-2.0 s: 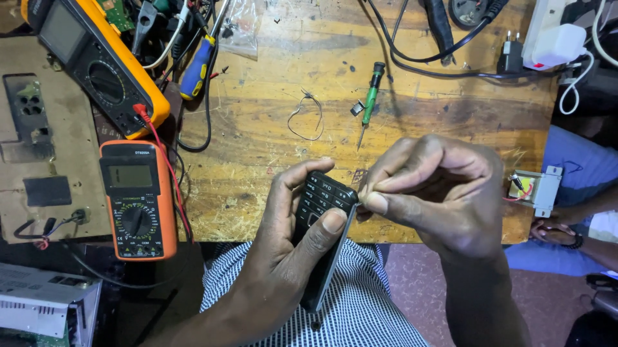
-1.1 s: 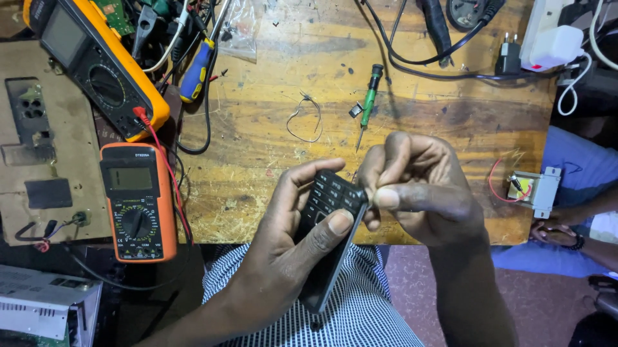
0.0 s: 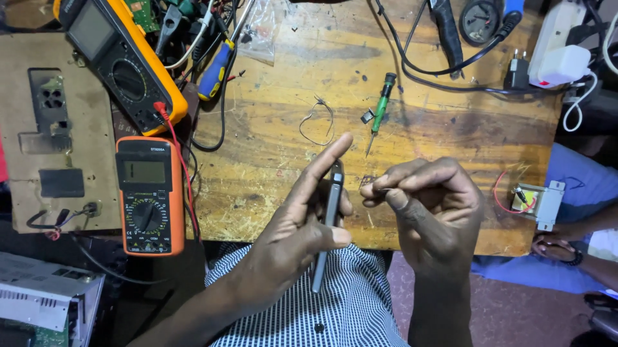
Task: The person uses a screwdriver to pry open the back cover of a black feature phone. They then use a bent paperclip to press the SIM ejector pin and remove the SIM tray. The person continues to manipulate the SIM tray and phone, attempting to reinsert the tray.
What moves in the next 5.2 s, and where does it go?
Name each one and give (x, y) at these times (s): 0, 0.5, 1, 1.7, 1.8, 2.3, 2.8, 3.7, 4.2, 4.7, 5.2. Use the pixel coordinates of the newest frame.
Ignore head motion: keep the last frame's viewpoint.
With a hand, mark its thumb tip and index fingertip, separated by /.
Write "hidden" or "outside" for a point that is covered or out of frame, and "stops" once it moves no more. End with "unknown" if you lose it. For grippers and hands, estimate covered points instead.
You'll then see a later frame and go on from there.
black feature phone: (328, 224) (343, 249) (339, 232) (339, 214) (339, 210) (338, 219) (338, 218) (330, 233) (337, 231) (342, 230) (342, 234)
thin metal pin (bent paperclip): (383, 190) (392, 215) (385, 198) (371, 194) (372, 194) (375, 194) (379, 199) (376, 202) (377, 208) (373, 209) (370, 211)
left hand: (348, 233)/(342, 136) (379, 264)/(367, 168) (369, 245)/(367, 162) (343, 210)/(373, 172) (343, 211)/(373, 168) (356, 225)/(362, 170) (364, 240)/(351, 163) (369, 246)/(341, 164) (367, 245)/(350, 166) (365, 252)/(357, 173) (363, 254)/(358, 180)
right hand: (393, 192)/(405, 188) (408, 222)/(435, 218) (397, 208)/(417, 198) (388, 201)/(408, 191) (386, 205)/(408, 191) (401, 200)/(410, 191) (397, 202)/(413, 191) (382, 206)/(403, 210) (382, 208)/(400, 215) (372, 211)/(390, 224) (368, 218)/(391, 219)

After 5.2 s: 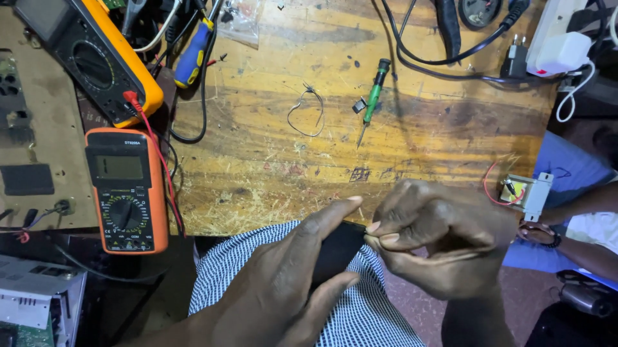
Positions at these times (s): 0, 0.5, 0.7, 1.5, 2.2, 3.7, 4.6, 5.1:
black feature phone: (336, 257) (334, 264) (337, 265) (336, 268) (339, 277) (329, 239) (331, 235) (340, 239)
thin metal pin (bent paperclip): (367, 234) (371, 241) (374, 244) (380, 249) (385, 268) (349, 223) (355, 221) (347, 214)
left hand: (358, 278)/(354, 199) (358, 289)/(359, 202) (361, 288)/(365, 202) (361, 305)/(359, 209) (362, 321)/(359, 228) (348, 257)/(347, 212) (359, 255)/(349, 207) (364, 263)/(346, 208)
right hand: (365, 242)/(390, 244) (375, 255)/(400, 245) (376, 251)/(405, 241) (385, 257)/(401, 236) (395, 276)/(403, 253) (351, 234)/(374, 231) (363, 224)/(370, 217) (356, 218)/(361, 210)

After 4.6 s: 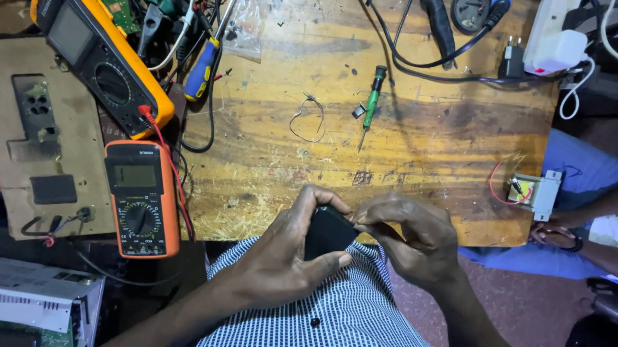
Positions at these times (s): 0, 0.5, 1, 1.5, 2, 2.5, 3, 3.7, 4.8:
black feature phone: (327, 237) (336, 240) (291, 151) (290, 134) stops
thin metal pin (bent paperclip): (352, 224) (344, 217) (344, 171) hidden hidden hidden hidden hidden hidden
black-handled knife: (439, 27) (439, 27) (439, 27) (439, 27) (439, 27) (439, 27) outside (444, 72) (428, 66)
green-handled needle-nose pliers: (153, 17) (153, 17) (153, 17) (153, 17) (153, 17) (153, 17) (153, 17) (153, 17) outside
left hand: (354, 256)/(346, 211) (359, 263)/(343, 212) (311, 154)/(292, 128) (328, 158)/(337, 147) (297, 165)/(299, 157) (265, 132)/(267, 124) (287, 143)/(275, 122) (158, 26)/outside outside
right hand: (361, 227)/(366, 220) (353, 222)/(357, 213) (349, 176)/(354, 172) (340, 151)/(339, 152) (352, 149)/(352, 152) (469, 49)/(474, 55) (465, 47)/(481, 55) (449, 113)/(472, 105) (327, 134)/(330, 130)

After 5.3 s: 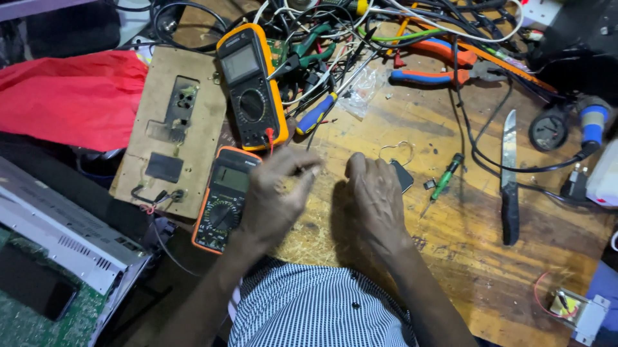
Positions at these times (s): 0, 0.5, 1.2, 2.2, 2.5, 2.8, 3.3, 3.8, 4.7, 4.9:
thin metal pin (bent paperclip): hidden (352, 177) hidden (375, 248) (374, 251) (374, 258) (362, 235) (355, 217) hidden hidden
green-handled needle-nose pliers: (301, 56) (301, 56) (301, 56) (301, 56) (301, 56) (301, 56) (301, 56) (301, 56) (428, 210) (459, 252)
left hand: (318, 170)/(325, 164) (335, 180)/(338, 170) (365, 218)/(358, 215) (373, 249)/(376, 245) (368, 250)/(372, 255) (368, 254)/(367, 260) (360, 240)/(359, 236) (350, 223)/(349, 220) (358, 213)/(358, 209) (397, 219)/(399, 212)
right hand: (348, 202)/(353, 181) (368, 182)/(377, 177) (373, 216)/(378, 195) (378, 255)/(382, 250) (373, 259)/(382, 251) (371, 265)/(379, 260) (360, 245)/(363, 236) (357, 129)/(355, 125) (410, 204)/(427, 171) (466, 254)/(456, 227)

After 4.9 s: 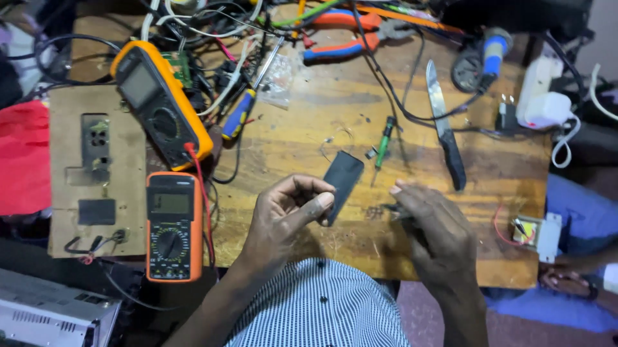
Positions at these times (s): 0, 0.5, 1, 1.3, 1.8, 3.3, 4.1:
thin metal pin (bent paperclip): hidden hidden (368, 207) (365, 210) (367, 215) (357, 224) (371, 235)
green-handled needle-nose pliers: (404, 214) (409, 230) (396, 233) (393, 236) (394, 243) (387, 254) (425, 196)
left hand: (330, 200)/(333, 193) (353, 207)/(354, 201) (358, 214)/(360, 208) (357, 219)/(359, 213) (356, 225)/(361, 220) (350, 229)/(351, 228) (368, 236)/(364, 222)
right hand: (409, 214)/(392, 192) (389, 231)/(404, 238) (380, 231)/(399, 236) (379, 229)/(397, 240) (376, 236)/(392, 251) (366, 250)/(380, 263) (380, 236)/(380, 223)

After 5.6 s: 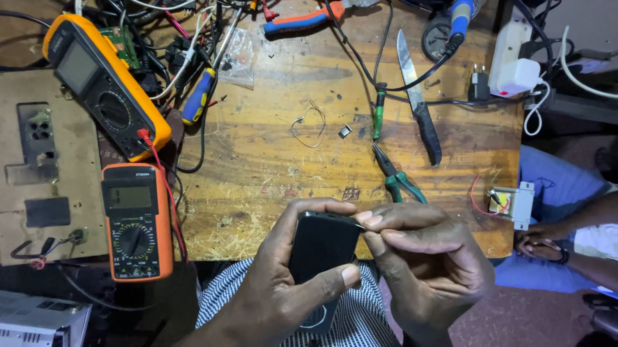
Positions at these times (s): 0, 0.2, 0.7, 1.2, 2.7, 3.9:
black feature phone: (322, 265) (323, 267) (322, 259) (328, 271) (315, 273) (315, 276)
thin metal pin (bent paperclip): (360, 227) (362, 230) (354, 231) (363, 249) (347, 243) (344, 246)
left hand: (356, 271)/(351, 212) (358, 271)/(351, 212) (350, 269)/(340, 221) (357, 286)/(350, 246) (348, 292)/(330, 231) (341, 295)/(328, 236)
right hand: (370, 234)/(392, 239) (371, 237)/(388, 240) (362, 238)/(374, 252) (371, 246)/(390, 247) (357, 247)/(372, 250) (350, 254)/(367, 247)

